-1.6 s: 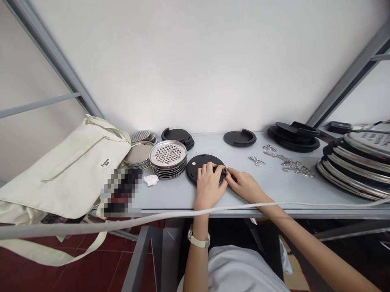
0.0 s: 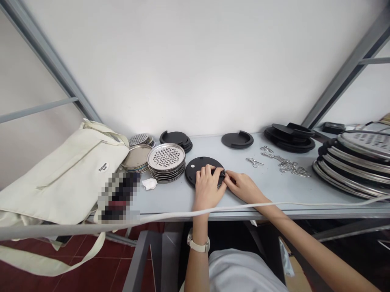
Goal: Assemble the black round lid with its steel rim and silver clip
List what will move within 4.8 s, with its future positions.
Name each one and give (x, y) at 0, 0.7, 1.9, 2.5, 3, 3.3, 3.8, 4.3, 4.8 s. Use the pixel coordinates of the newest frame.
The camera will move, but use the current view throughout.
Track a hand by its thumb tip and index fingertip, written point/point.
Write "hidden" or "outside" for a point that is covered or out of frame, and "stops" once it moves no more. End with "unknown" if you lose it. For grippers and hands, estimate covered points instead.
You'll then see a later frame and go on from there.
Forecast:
left hand: (224, 179)/(224, 170) (225, 180)/(224, 171) (224, 180)/(224, 172) (224, 180)/(224, 171) (223, 180)/(222, 171) (223, 180)/(222, 170) (223, 181)/(222, 170) (222, 181)/(222, 171) (216, 183)/(211, 168)

